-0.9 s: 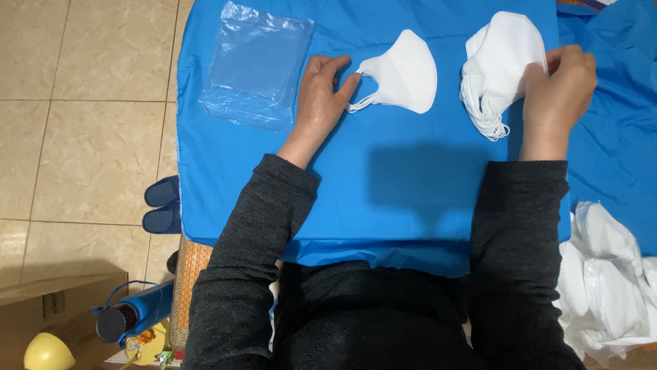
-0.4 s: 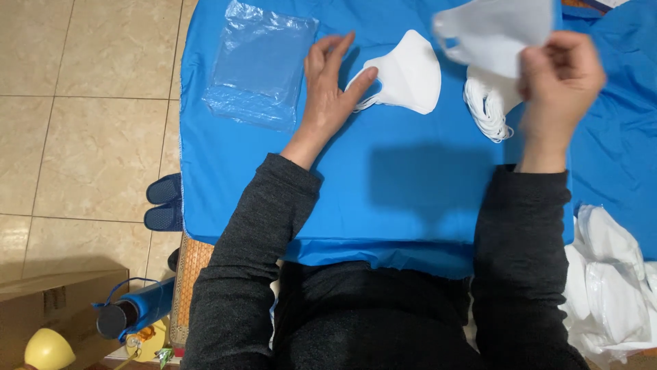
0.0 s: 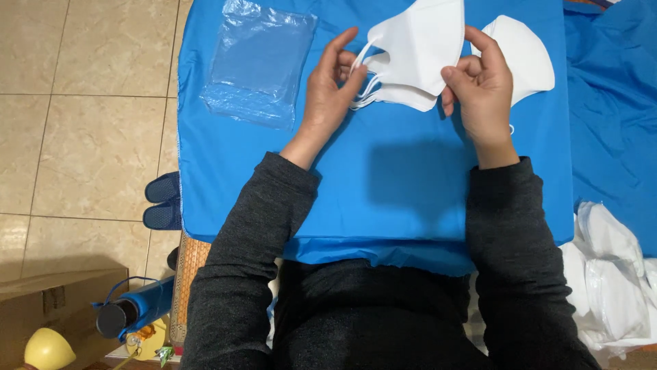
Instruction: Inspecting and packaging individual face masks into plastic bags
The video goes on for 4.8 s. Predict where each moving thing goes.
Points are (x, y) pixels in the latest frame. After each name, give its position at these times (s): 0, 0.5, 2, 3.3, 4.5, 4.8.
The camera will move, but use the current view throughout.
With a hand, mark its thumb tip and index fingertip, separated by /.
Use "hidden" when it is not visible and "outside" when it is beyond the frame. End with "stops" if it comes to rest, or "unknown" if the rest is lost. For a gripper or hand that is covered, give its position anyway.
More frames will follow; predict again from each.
white face mask: (421, 46) (410, 65) (414, 82) (414, 82) hidden hidden
white face mask: (521, 58) (521, 58) (514, 55) (432, 41) (409, 68) (410, 71)
left hand: (364, 67)/(354, 31) (354, 74)/(360, 53) (362, 71)/(353, 53) (375, 74)/(362, 28) (358, 82)/(354, 58) (361, 74)/(355, 56)
right hand: (445, 67)/(459, 29) (438, 81)/(445, 47) (524, 75)/(555, 49) (460, 62)/(472, 22) (447, 76)/(443, 52) (533, 66)/(578, 29)

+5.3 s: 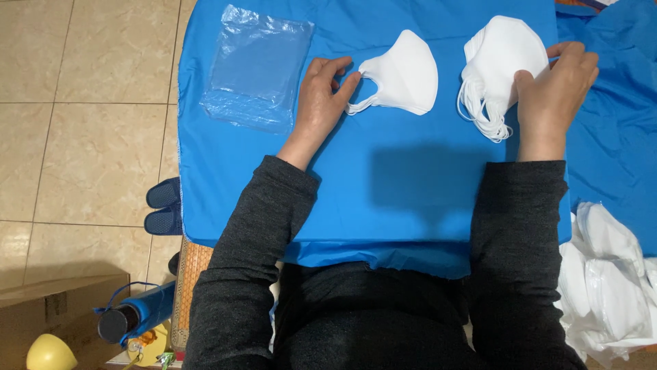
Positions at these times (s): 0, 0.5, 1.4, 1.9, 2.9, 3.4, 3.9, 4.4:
white face mask: (510, 57) (509, 55) (461, 43) (414, 56) (402, 70) stops
left hand: (357, 76)/(351, 59) (357, 75)/(351, 58) (384, 95)/(364, 35) (381, 92)/(350, 28) (356, 79)/(355, 57) (358, 86)/(353, 65) (359, 76)/(353, 59) (358, 76)/(351, 58)
right hand: (529, 82)/(552, 57) (549, 71)/(553, 33) (491, 56)/(504, 49) (446, 73)/(456, 38) (435, 80)/(429, 61) (449, 75)/(446, 53) (520, 78)/(541, 50) (548, 61)/(548, 57)

